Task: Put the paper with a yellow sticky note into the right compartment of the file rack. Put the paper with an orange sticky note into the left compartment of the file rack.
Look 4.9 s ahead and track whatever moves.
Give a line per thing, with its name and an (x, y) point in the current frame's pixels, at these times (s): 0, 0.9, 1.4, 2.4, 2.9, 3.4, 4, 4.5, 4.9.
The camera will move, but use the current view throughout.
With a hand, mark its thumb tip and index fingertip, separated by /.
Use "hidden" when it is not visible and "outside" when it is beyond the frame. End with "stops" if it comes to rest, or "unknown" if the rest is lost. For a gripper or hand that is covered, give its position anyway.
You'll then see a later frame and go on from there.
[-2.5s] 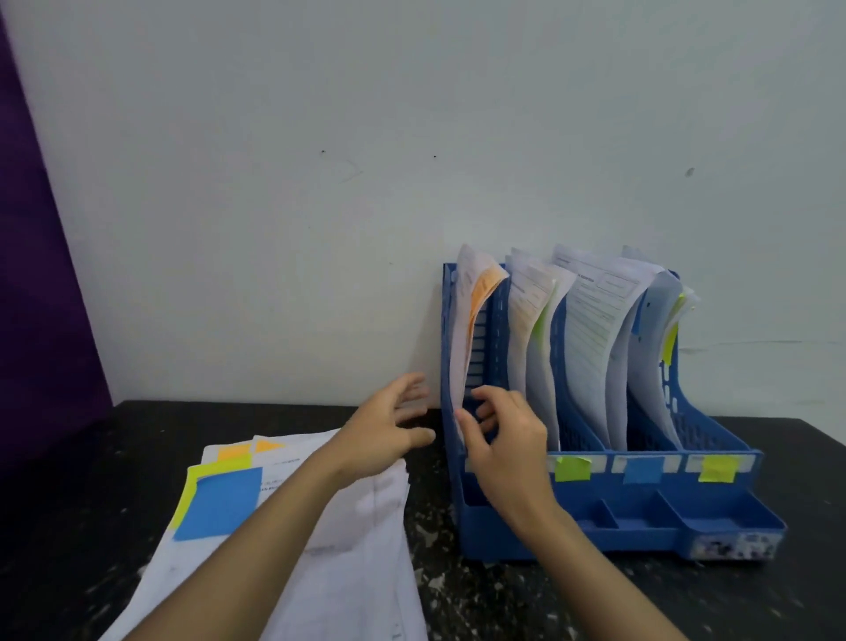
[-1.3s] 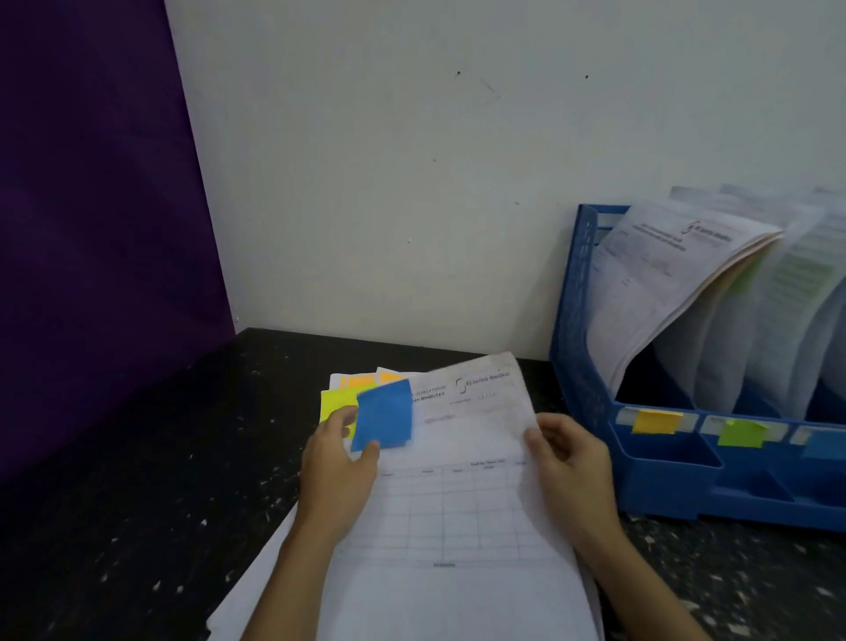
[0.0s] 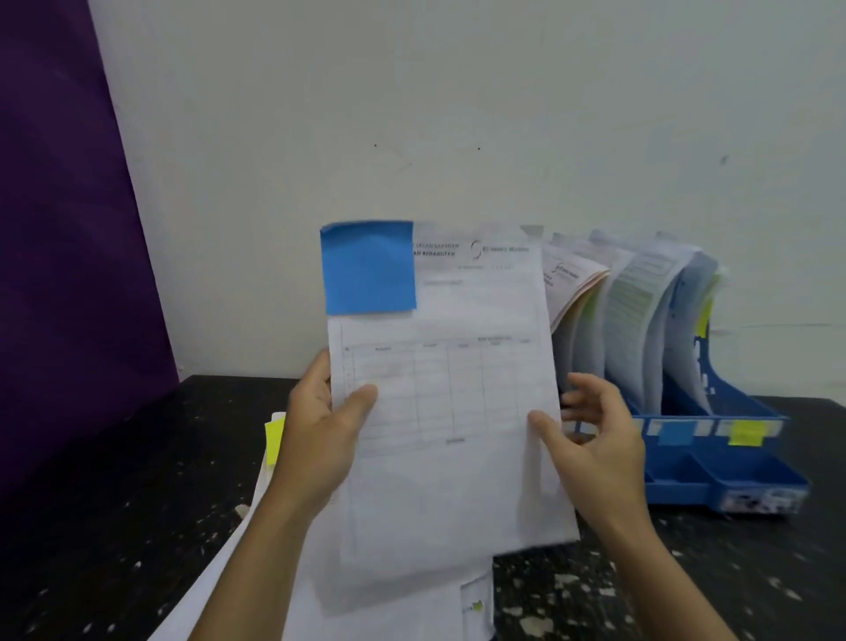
table form with blue sticky note: (447, 394) (731, 330) outside outside outside (742, 223) (632, 312) (632, 322) (643, 328)
left hand: (375, 381)/(377, 347) (699, 372)/(727, 287) (745, 368)/(733, 293) (639, 345)/(700, 301) (638, 339)/(691, 295) (567, 347)/(570, 306) (569, 343)/(583, 303) (632, 330)/(660, 282) (527, 400)/(543, 366)
right hand: (534, 408)/(566, 370) (639, 454)/(726, 352) outside outside outside (754, 333)/(757, 278) (616, 356)/(610, 335) (625, 371)/(626, 375) (557, 392)/(550, 395)

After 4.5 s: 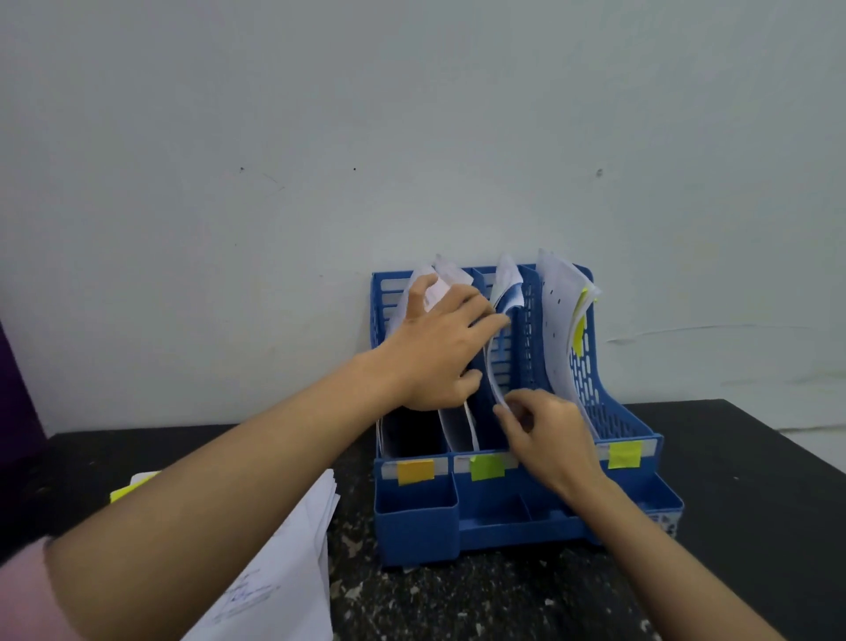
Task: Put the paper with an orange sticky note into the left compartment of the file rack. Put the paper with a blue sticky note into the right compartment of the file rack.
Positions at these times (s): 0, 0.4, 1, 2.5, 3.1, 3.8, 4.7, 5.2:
table form with blue sticky note: (494, 350) (481, 364) hidden hidden hidden hidden hidden hidden
signed letter with yellow sticky note: (251, 588) (251, 588) (127, 632) outside (567, 490) (607, 267) (584, 356) (564, 360)
left hand: (484, 362)/(511, 307) (356, 458)/(374, 417) (189, 586)/(197, 555) (164, 543)/(180, 541) (437, 418)/(454, 388) (490, 533)/(478, 431) (492, 529)/(483, 435) (240, 519)/(246, 488)
right hand: (497, 402)/(502, 405) (397, 442)/(388, 447) (302, 561)/(308, 525) (410, 490)/(391, 473) (566, 501)/(523, 422) (613, 301)/(623, 273) (572, 410)/(578, 385) (331, 535)/(312, 514)

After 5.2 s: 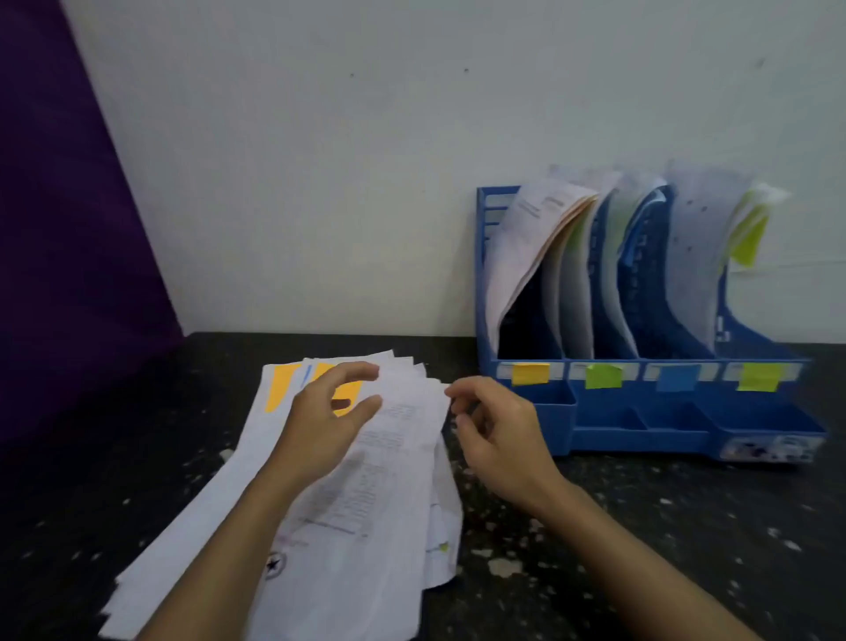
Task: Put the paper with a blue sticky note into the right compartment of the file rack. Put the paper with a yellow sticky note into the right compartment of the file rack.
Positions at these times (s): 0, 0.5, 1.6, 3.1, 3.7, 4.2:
emblem document with orange sticky note: (344, 502) (333, 503) (333, 334) (526, 56) (516, 243) (489, 260)
left hand: (377, 393)/(381, 367) (300, 424)/(300, 418) (244, 272)/(258, 312) (457, 54)/(479, 55) (497, 214)/(514, 209) (484, 270)/(472, 237)
right hand: (459, 413)/(442, 393) (405, 442)/(428, 438) (501, 338)/(501, 317) (517, 276)/(558, 231) (539, 300)/(535, 242) (495, 320)/(484, 308)

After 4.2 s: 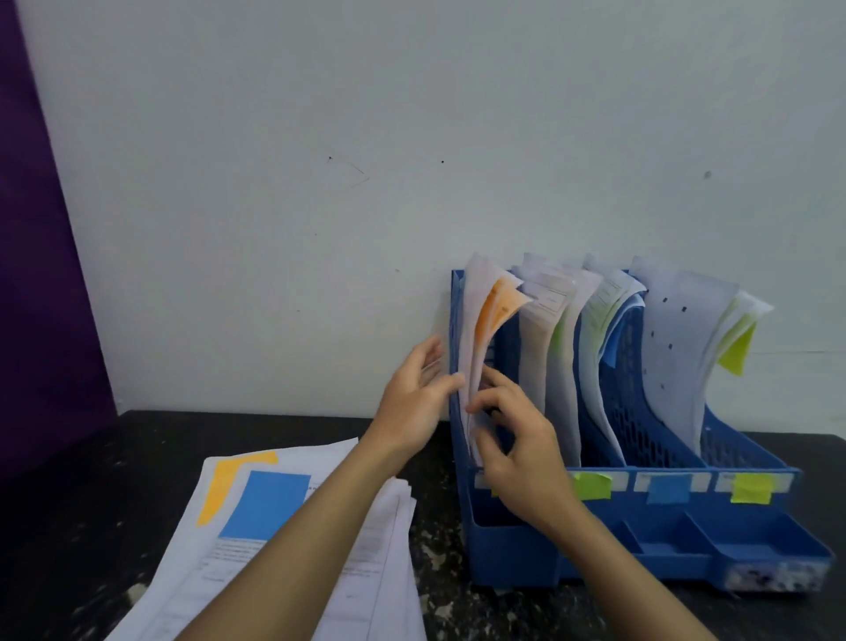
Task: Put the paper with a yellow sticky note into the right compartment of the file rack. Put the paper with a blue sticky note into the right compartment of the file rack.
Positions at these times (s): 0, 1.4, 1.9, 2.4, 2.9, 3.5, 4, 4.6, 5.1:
emblem document with orange sticky note: (468, 357) (500, 337) stops
consent form with blue sticky note: (284, 582) (289, 632) (352, 565) (553, 507) (727, 374) (800, 284) (637, 337) (617, 365) (617, 365)
emblem document with yellow sticky note: hidden hidden (252, 636) (252, 636) (252, 636) (252, 636) (252, 636) (252, 636) outside
left hand: (462, 368)/(449, 329) (256, 504)/(228, 467) (286, 458)/(294, 445) (437, 414)/(444, 411) (565, 360)/(553, 337) (569, 506)/(555, 435) (570, 509)/(545, 449) (482, 496)/(487, 447) (212, 551)/(218, 529)
right hand: (474, 423)/(462, 411) (402, 466)/(394, 466) (482, 420)/(483, 407) (544, 446)/(559, 433) (637, 524)/(646, 399) outside/(812, 294) (644, 400)/(642, 335) (508, 458)/(503, 441) (357, 589)/(407, 588)

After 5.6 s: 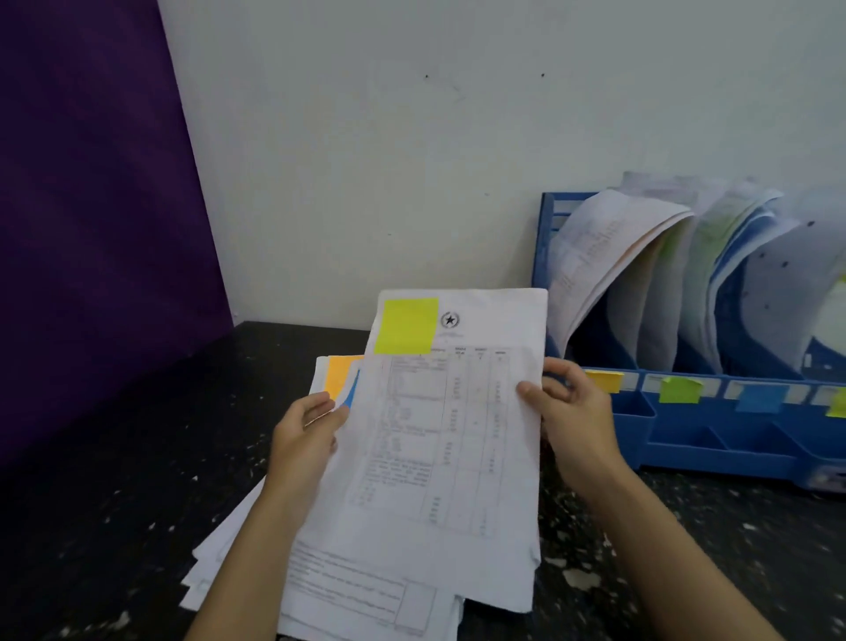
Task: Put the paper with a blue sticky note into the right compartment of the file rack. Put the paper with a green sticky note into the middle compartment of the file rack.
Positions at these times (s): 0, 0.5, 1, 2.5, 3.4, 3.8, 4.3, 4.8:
emblem document with yellow sticky note: (436, 443) (483, 421) (557, 449) outside outside outside outside outside
left hand: (344, 405)/(334, 389) (395, 390)/(398, 368) (428, 368)/(441, 370) (732, 429)/(720, 355) (784, 448)/(761, 372) outside (753, 332)/(798, 293) (758, 332)/(818, 288)
right hand: (518, 382)/(523, 366) (577, 352)/(561, 331) (610, 341)/(644, 287) outside outside outside outside (829, 261)/(834, 232)

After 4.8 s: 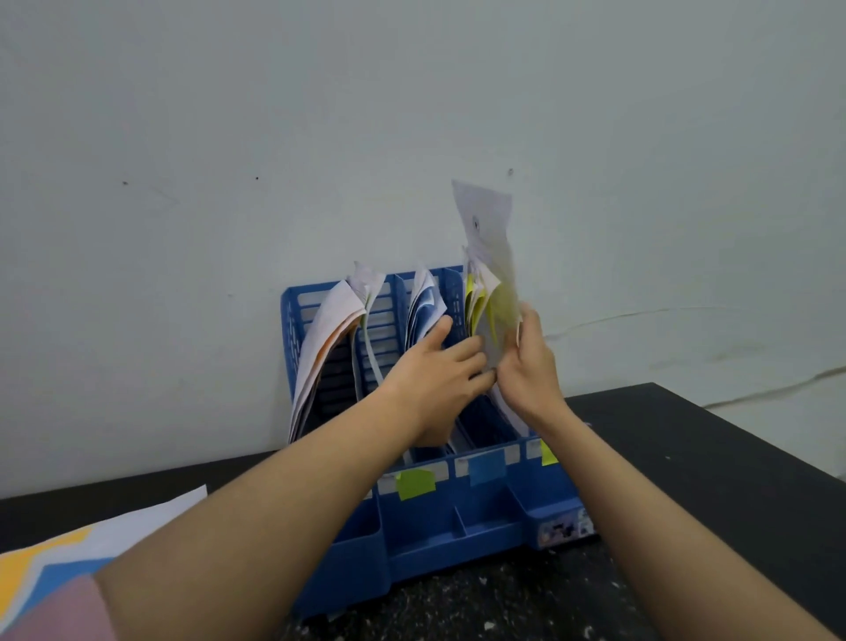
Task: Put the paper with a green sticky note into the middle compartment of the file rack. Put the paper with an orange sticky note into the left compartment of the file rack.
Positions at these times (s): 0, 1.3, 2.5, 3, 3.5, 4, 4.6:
emblem document with yellow sticky note: (494, 291) (513, 355) hidden hidden hidden hidden hidden
checklist document with blue sticky note: (86, 562) (86, 562) outside outside outside outside (319, 307)
left hand: (464, 405)/(499, 354) (459, 362)/(494, 347) outside outside outside outside (406, 335)/(335, 225)
right hand: (498, 330)/(498, 302) (497, 402)/(502, 407) (186, 617)/(216, 627) (211, 582)/(194, 576) (182, 579)/(177, 561) (262, 490)/(313, 424) (483, 432)/(471, 335)

